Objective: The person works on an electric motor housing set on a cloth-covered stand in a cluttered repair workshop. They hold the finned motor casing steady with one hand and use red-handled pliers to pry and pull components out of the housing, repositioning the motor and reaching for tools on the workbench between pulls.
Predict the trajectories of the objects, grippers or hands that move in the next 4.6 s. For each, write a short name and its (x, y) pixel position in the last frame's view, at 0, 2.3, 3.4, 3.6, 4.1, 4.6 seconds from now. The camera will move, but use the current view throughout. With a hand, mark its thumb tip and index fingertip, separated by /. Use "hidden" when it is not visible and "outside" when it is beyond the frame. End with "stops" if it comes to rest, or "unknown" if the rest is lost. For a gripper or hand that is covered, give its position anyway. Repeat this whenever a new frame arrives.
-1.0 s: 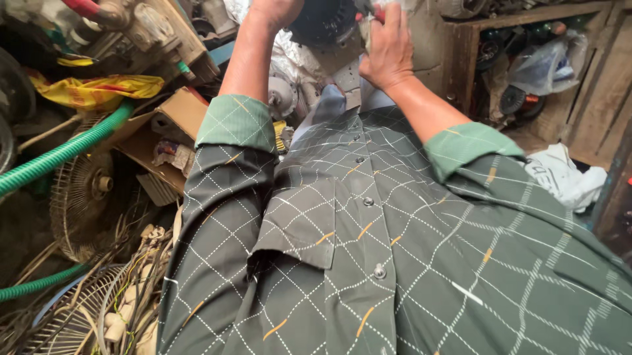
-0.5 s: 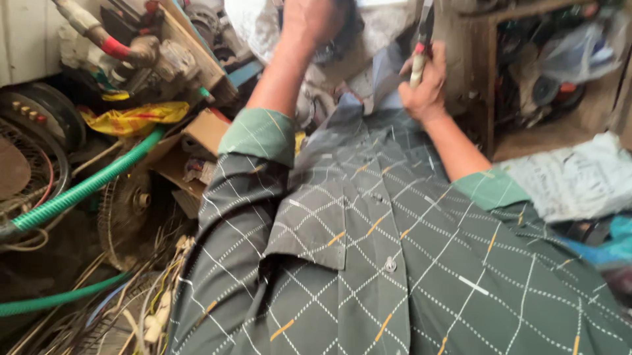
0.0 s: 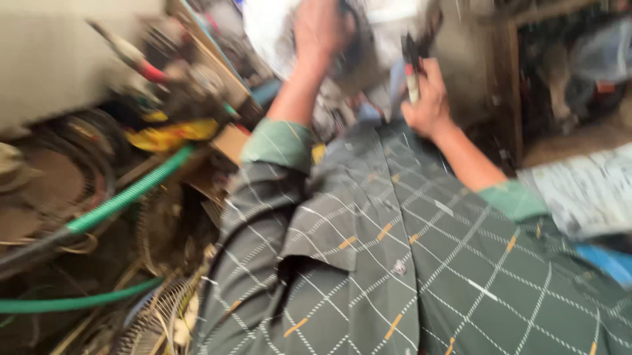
finned motor housing: (344, 39) (349, 21) stops
left hand: (344, 14)/(335, 4) (192, 76)/(183, 64) (191, 70)/(192, 81) (196, 84)/(209, 90) (199, 89)/(211, 96) (204, 93)/(214, 98)
right hand: (410, 100)/(407, 87) outside outside outside outside outside

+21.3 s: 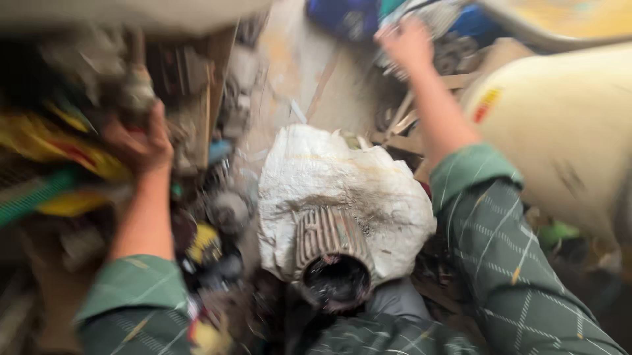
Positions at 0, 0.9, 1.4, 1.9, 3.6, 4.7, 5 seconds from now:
finned motor housing: (332, 256) (332, 256) (332, 256) (332, 256) (325, 248) (327, 245) (319, 244)
red-handled screwdriver: hidden hidden hidden hidden (369, 346) (362, 299) (345, 306)
left hand: (162, 98)/(135, 89) (285, 257)/(272, 239) (282, 261)/(269, 251) (313, 300)/(304, 274) (316, 218)/(303, 204) (312, 213)/(296, 208) (298, 215)/(285, 213)
right hand: (365, 22)/(396, 13) (427, 337)/(435, 320) (432, 351)/(438, 332) (420, 354)/(429, 336) outside/(369, 350) (357, 318)/(366, 301) (342, 319)/(355, 315)

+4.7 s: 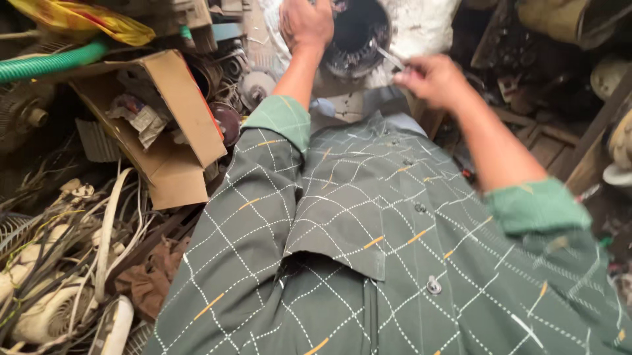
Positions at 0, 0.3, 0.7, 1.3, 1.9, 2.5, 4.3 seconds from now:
finned motor housing: (353, 35) (347, 44) (345, 45) (335, 46) (331, 32) (324, 21) (343, 23)
red-handled screwdriver: (399, 63) (383, 74) (385, 73) (379, 73) (460, 174) (540, 217) hidden
left hand: outside (312, 7)/(301, 17) outside outside (348, 40)/(334, 19) (339, 18)/(324, 14) (362, 37)/(354, 36)
right hand: (397, 80)/(405, 68) (382, 85)/(396, 81) (383, 83)/(395, 82) (376, 82)/(387, 79) (453, 179)/(456, 185) (531, 216)/(536, 223) unknown

